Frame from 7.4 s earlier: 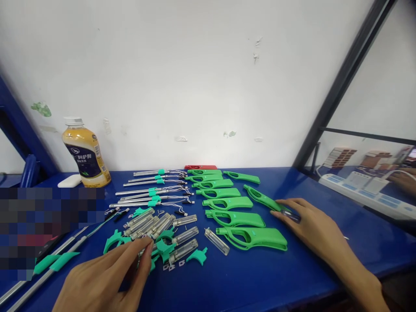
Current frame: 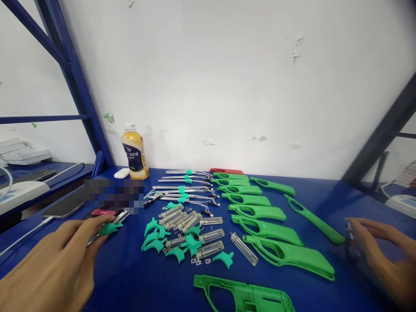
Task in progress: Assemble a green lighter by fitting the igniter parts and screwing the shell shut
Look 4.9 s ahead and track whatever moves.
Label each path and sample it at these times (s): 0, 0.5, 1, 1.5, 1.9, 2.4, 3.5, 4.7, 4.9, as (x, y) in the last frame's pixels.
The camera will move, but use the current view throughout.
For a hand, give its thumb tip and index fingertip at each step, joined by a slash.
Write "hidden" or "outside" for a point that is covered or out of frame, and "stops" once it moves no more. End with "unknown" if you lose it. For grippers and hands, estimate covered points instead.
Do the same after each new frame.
metal nozzle tube with teal slider and wires: hidden hidden (186, 279) (187, 280) (183, 279) (183, 278) (161, 275) stops
teal plastic trigger: (176, 253) (176, 253) (176, 253) (176, 253) (176, 253) (176, 253) (179, 254) (230, 299) (232, 299)

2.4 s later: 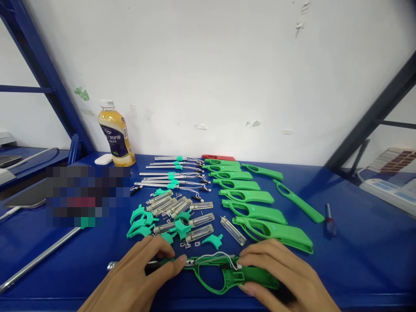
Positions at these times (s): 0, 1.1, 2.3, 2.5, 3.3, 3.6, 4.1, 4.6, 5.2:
metal nozzle tube with teal slider and wires: (170, 263) (151, 259) stops
teal plastic trigger: (166, 237) (167, 239) (218, 276) (219, 277) (222, 273) stops
left hand: (154, 275)/(189, 253) (158, 248)/(166, 233) (194, 263)/(204, 275) (197, 262)/(209, 275) (188, 261)/(212, 262) (190, 263)/(210, 262) (188, 262)/(211, 262) (191, 263)/(217, 260) (207, 279)/(220, 264)
right hand: (241, 280)/(239, 265) (236, 278)/(233, 275) (239, 278)/(238, 279) (236, 284)/(237, 281) (240, 282)/(239, 280) (237, 282)/(238, 277) (237, 284)/(239, 281) (237, 277)/(238, 275) (243, 274)/(239, 277)

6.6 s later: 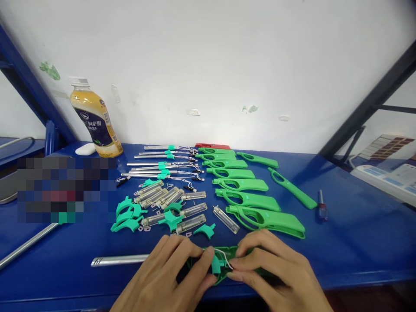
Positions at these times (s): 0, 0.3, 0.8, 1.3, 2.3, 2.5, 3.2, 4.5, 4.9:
metal nozzle tube with teal slider and wires: (133, 259) (133, 259) (133, 259) (133, 259) (133, 259) (133, 259) (153, 257) (156, 258) (160, 259)
left hand: (199, 276)/(211, 257) (205, 273)/(214, 254) (199, 266)/(214, 250) (203, 265)/(214, 253) (201, 270)/(208, 263) (201, 270)/(209, 263) (173, 257)/(188, 245) (159, 259)/(189, 254) (159, 261)/(191, 261)
right hand: (229, 265)/(233, 270) (233, 268)/(234, 277) (241, 265)/(231, 277) (241, 263)/(232, 268) (232, 260)/(224, 257) (234, 254)/(222, 258) (229, 250)/(218, 250) stops

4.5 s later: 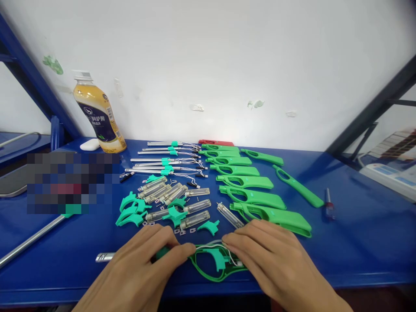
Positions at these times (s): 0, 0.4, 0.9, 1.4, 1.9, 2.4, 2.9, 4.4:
clear lighter gas tank: (230, 216) (230, 216) (230, 216) (230, 216) (228, 212) (228, 211) (236, 181) (225, 183)
left hand: (164, 254)/(194, 250) (164, 255)/(195, 256) (165, 255)/(193, 259) (172, 255)/(194, 244) (170, 225)/(175, 233) (162, 224)/(174, 241) (172, 220)/(177, 236) (204, 171)/(203, 177)
right hand: (235, 246)/(224, 245) (236, 248)/(225, 244) (236, 244)/(229, 247) (239, 234)/(231, 231) (229, 215)/(228, 214) (227, 211)/(228, 209) (230, 181)/(238, 183) (226, 186)/(215, 182)

